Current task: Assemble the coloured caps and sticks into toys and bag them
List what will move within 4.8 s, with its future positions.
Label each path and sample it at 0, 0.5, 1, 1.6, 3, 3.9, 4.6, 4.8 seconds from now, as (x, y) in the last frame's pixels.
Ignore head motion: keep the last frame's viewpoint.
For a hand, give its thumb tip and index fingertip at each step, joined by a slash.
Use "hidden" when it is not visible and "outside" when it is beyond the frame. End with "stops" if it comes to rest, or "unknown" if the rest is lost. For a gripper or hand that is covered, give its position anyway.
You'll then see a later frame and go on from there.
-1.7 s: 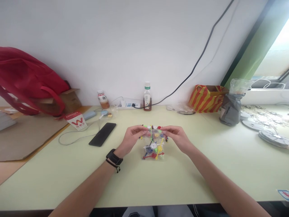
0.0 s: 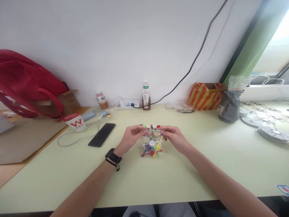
clear plastic bag of coloured toys: (152, 145) (153, 144) (154, 143) (154, 144) (162, 165) (191, 120) stops
left hand: (147, 132)/(148, 130) (148, 134)/(148, 129) (148, 134)/(149, 132) (148, 134)/(149, 131) (156, 152)/(152, 152) (155, 141)/(156, 139) (159, 141)/(162, 139) (158, 140)/(159, 138)
right hand: (161, 133)/(158, 130) (160, 133)/(158, 130) (161, 132)/(159, 132) (160, 133)/(160, 133) (167, 152)/(169, 159) (176, 128)/(175, 129) (168, 132)/(168, 133) (171, 132)/(171, 134)

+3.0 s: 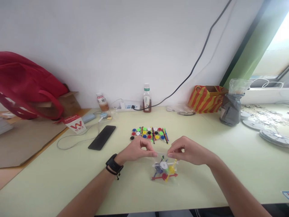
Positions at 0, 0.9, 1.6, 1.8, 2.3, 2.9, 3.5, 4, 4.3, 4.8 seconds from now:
clear plastic bag of coloured toys: (164, 169) (192, 123) stops
blue cap: (162, 138) (162, 138) (161, 141) (161, 140) (154, 135) (156, 133) (157, 136) (158, 138) (158, 138) (161, 139)
blue stick: (167, 135) (167, 135) (167, 131) (170, 131) (172, 127) (157, 131) (158, 135) (157, 137) (160, 137) (161, 140)
left hand: (157, 156)/(153, 156) (156, 144)/(158, 142) (161, 144)/(163, 142) (160, 143)/(161, 142) (158, 138)/(156, 135) (159, 139)/(158, 132) (159, 140)/(161, 135) (159, 140)/(162, 136) (159, 141)/(161, 138) (161, 142)/(162, 140)
right hand: (169, 156)/(172, 164) (177, 131)/(176, 132) (169, 135)/(169, 136) (173, 135)/(172, 136) (177, 130)/(176, 131) (163, 137)/(163, 135) (165, 139)/(163, 141) (165, 139)/(163, 140) (165, 136)/(164, 135) (165, 134)/(164, 133)

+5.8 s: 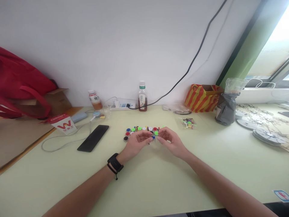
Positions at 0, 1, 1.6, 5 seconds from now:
blue cap: (154, 137) (154, 137) (156, 138) (178, 133)
blue stick: (154, 139) (155, 138) (157, 143) (179, 132)
right hand: (158, 137)/(159, 136) (158, 138)/(160, 138) (157, 140)/(155, 139) (160, 139)/(153, 135)

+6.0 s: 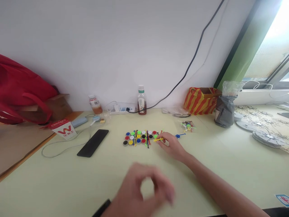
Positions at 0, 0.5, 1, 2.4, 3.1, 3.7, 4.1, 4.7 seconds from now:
yellow stick: (158, 140) (158, 142) (161, 146) (149, 145) (152, 144) (153, 147) (156, 148) (155, 147)
left hand: (158, 171)/(161, 177) (158, 146)/(158, 142) (153, 144)/(153, 138) (154, 146)/(155, 143) (154, 147)/(155, 142) (156, 151)/(155, 148) (154, 147)/(154, 141) (153, 146)/(153, 141)
right hand: (159, 141)/(158, 141) (158, 146)/(156, 140) (164, 137)/(156, 143) (157, 143)/(156, 143) (157, 144)/(156, 143) (157, 144)/(157, 143) (160, 141)/(157, 135) (158, 143)/(159, 146)

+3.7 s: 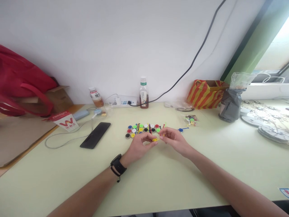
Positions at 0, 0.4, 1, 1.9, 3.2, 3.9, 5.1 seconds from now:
yellow cap: (155, 140) (156, 136) (156, 136) (155, 137) (156, 138) (170, 123) (178, 130)
yellow stick: (156, 140) (159, 141) (157, 140) (156, 138) (156, 138) (170, 124) (178, 129)
left hand: (159, 144)/(157, 141) (156, 140)/(156, 134) (156, 139)/(155, 134) (154, 136)/(155, 135) (155, 137)/(155, 136) (152, 133)/(152, 134) (155, 143)/(158, 140)
right hand: (160, 137)/(159, 136) (162, 134)/(160, 128) (161, 136)/(161, 139) (162, 141)/(156, 135) (160, 140)/(162, 143) (171, 126)/(170, 126) (182, 131)/(182, 133)

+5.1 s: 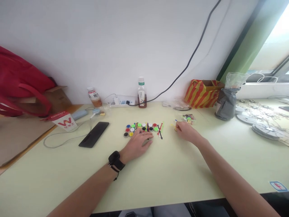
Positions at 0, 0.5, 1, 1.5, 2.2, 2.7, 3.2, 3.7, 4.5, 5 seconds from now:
black cap: (151, 128) (151, 128) (151, 134) (152, 136) (147, 130) (146, 132) (146, 131) (147, 132) (149, 132) (152, 134)
black stick: (160, 133) (160, 133) (161, 134) (163, 130) (165, 122) (156, 138) (161, 132) (163, 126) (162, 123) (151, 136)
red stick: (160, 129) (160, 129) (160, 129) (159, 127) (154, 137) (153, 141) (161, 134) (160, 129) (160, 129) hidden
left hand: (152, 141)/(156, 138) (150, 139)/(154, 135) (152, 139)/(156, 132) (152, 138)/(155, 137) (149, 132)/(149, 129) (150, 132)/(149, 130) (149, 133)/(149, 132) (150, 133)/(150, 132) (152, 135)/(152, 131) (155, 139)/(156, 131)
right hand: (179, 129)/(179, 132) (166, 132)/(161, 130) (163, 133)/(159, 133) (163, 129)/(163, 131) (168, 122)/(168, 125) (158, 139)/(156, 140) (162, 134)/(160, 135) (166, 129)/(162, 127) (166, 126)/(164, 127) (158, 135)/(153, 131)

